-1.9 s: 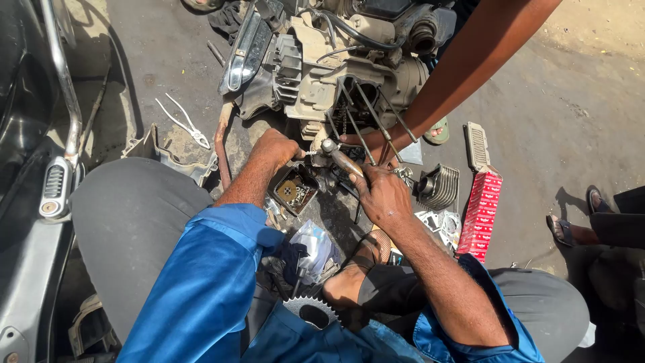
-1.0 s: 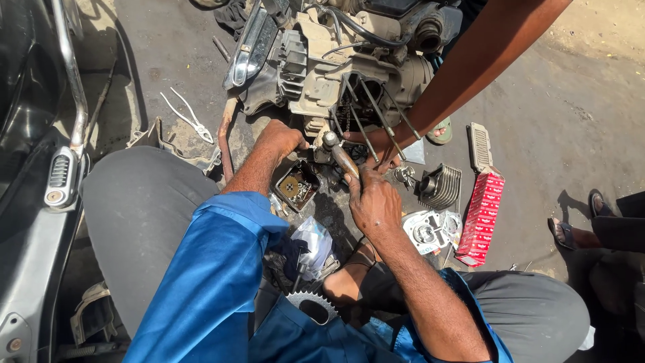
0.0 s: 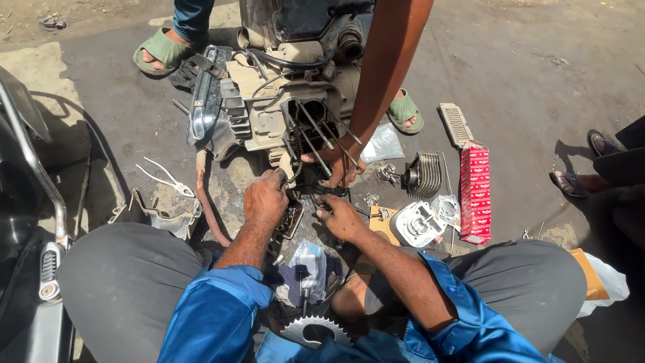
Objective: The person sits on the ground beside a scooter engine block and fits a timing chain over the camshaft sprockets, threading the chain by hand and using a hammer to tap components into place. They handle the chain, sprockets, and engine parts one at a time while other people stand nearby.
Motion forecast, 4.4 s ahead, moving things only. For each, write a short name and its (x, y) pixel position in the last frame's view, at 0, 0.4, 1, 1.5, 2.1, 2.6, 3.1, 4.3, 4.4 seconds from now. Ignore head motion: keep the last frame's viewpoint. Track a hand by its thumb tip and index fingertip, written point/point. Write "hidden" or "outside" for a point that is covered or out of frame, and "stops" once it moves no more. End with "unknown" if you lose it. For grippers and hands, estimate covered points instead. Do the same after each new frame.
ball-peen hammer: (353, 230) (374, 244) stops
dark timing chain: (297, 169) (285, 163) (289, 191) (307, 214) (313, 218) (309, 219) (310, 209) (314, 199) (319, 204)
left hand: (284, 186)/(283, 177) (292, 187)/(287, 187) (285, 153)/(283, 139) (274, 130)/(271, 115) (275, 127)/(273, 111) (267, 136)/(266, 120) (291, 145)/(282, 130) (285, 154)/(278, 136) (284, 151)/(278, 134)
right hand: (320, 215)/(322, 201) (284, 170)/(285, 172) (297, 203)/(295, 212) (323, 257)/(324, 270) (338, 279)/(335, 272) (343, 279)/(328, 280) (339, 283)/(327, 280) (346, 250)/(331, 254) (344, 252)/(334, 255)

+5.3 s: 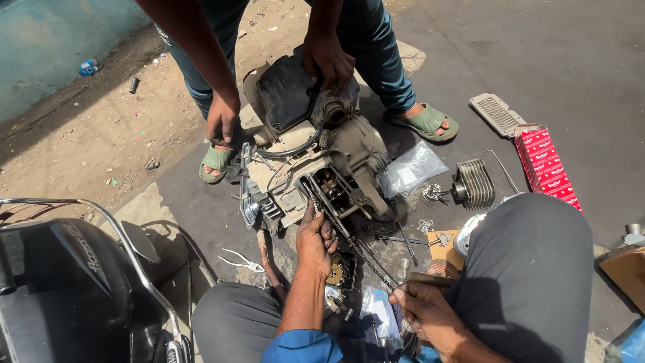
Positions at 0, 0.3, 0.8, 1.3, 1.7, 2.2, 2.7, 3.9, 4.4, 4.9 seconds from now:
dark timing chain: (355, 244) (353, 249) (348, 253) (347, 254) (348, 252) (347, 255) (354, 261) (413, 306) (414, 314) hidden
silver timing chain: hidden hidden hidden hidden hidden hidden hidden (292, 195) (306, 195) (310, 203)
left hand: (321, 214)/(314, 198) (312, 214)/(305, 200) (308, 213)/(301, 198) (303, 209)/(299, 195) (305, 208)/(299, 192) (301, 207)/(294, 192) (300, 202)/(295, 188) (299, 207)/(299, 199) (314, 205)/(316, 212) (333, 215)/(321, 213)
right hand: (398, 290)/(393, 304) (389, 292)/(388, 306) (385, 293)/(384, 306) (383, 298)/(382, 312) (384, 298)/(383, 310) (386, 302)/(384, 312) (392, 308)/(392, 319) outside outside (317, 331)/(297, 296)

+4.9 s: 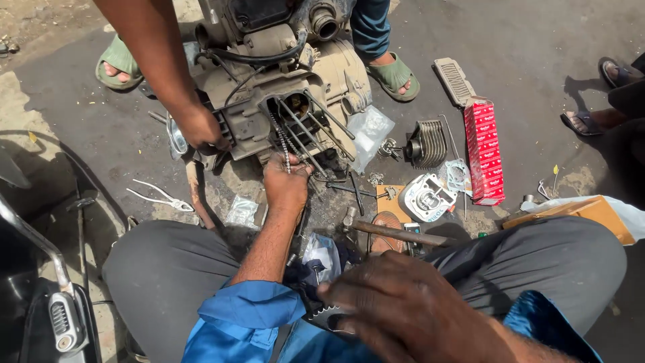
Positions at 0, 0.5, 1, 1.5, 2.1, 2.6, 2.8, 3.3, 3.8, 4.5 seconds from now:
silver timing chain: (284, 149) (276, 160) (284, 156) (287, 154) (288, 164) (292, 168) (294, 168) (298, 171) (301, 164) (302, 176)
left hand: (310, 167)/(296, 162) (299, 178)/(289, 173) (290, 171)/(294, 179) (292, 165)/(297, 162) (276, 174)/(270, 172) (270, 163)/(265, 161) (267, 165)/(260, 163) (298, 207)/(295, 195) (291, 187)/(298, 186) (291, 179)/(292, 182)
right hand: (342, 325)/(318, 284) (339, 259)/(326, 247) (314, 186)/(306, 184) (314, 206)/(312, 199) (313, 207)/(305, 192) (307, 205)/(305, 192) (303, 198)/(306, 185) (296, 198)/(303, 185) (310, 187)/(306, 176) (308, 177)/(310, 169)

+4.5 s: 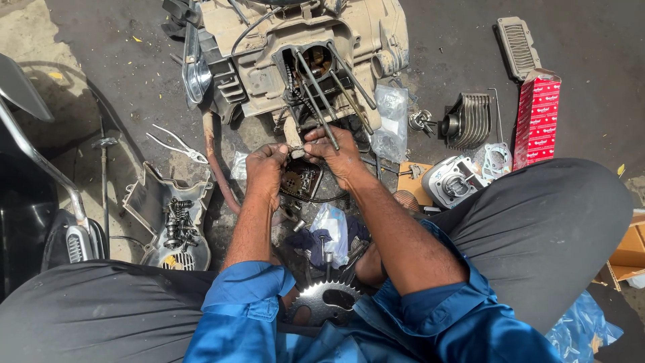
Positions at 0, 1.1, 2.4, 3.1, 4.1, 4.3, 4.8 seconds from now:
silver timing chain: (299, 144) (300, 127) (314, 129) (315, 123) hidden hidden (288, 133)
silver pliers: (182, 148) (182, 148) (182, 148) (182, 148) (180, 137) (156, 117) (280, 101)
left hand: (286, 147)/(288, 149) (293, 145)/(293, 149) (292, 142)/(290, 145) (294, 139)/(291, 144) (198, 153)/(205, 156) (224, 147)/(228, 150) (288, 172)/(290, 173)
right hand: (306, 147)/(309, 138) (302, 152)/(302, 146) (324, 206)/(324, 202) (319, 238)/(318, 227) (208, 150)/(208, 138) (162, 128)/(172, 118) (270, 163)/(266, 135)

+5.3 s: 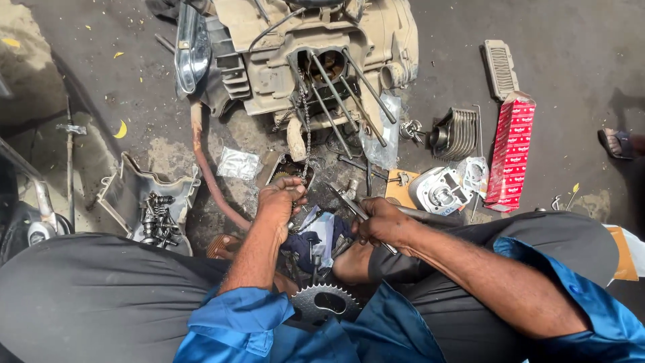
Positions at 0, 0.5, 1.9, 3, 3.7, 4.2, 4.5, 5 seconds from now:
silver timing chain: (307, 151) (309, 152) (307, 153) (319, 161) (322, 161) (325, 155) stops
silver pliers: (360, 214) (336, 193) (356, 184) stops
left hand: (302, 188)/(302, 182) (303, 188)/(303, 183) (292, 185)/(297, 184) (298, 162)/(299, 168) (299, 152)/(296, 162) (297, 144)/(297, 155) stops
right hand: (361, 233)/(357, 228) (356, 218)/(341, 213) (307, 158)/(307, 164) (312, 199)/(314, 194) (328, 177)/(330, 170) (319, 169)/(319, 163) (311, 165)/(313, 158) (310, 168)/(315, 158)

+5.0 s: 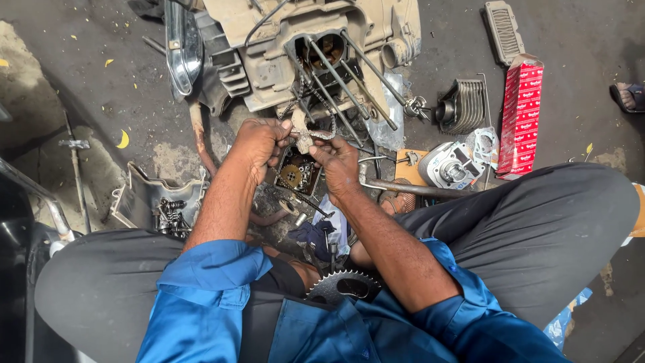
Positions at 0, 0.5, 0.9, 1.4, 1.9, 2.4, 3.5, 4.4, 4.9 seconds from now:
silver timing chain: (322, 134) (316, 134) (317, 127) (305, 129) (305, 128) (306, 119) (318, 123) stops
left hand: (291, 121)/(291, 134) (277, 130)/(277, 143) (278, 127)/(279, 139) (267, 125)/(271, 135) (272, 127)/(276, 136) (270, 128)/(276, 137) (282, 120)/(286, 131) (280, 118)/(284, 129) (277, 119)/(281, 131)
right hand: (310, 150)/(313, 139) (305, 182)/(313, 179) (281, 173)/(281, 164) (284, 174)/(288, 168) (292, 161)/(297, 157) (289, 170)/(288, 166) (310, 141)/(314, 137) (296, 143)/(301, 136) (361, 148)/(363, 146)

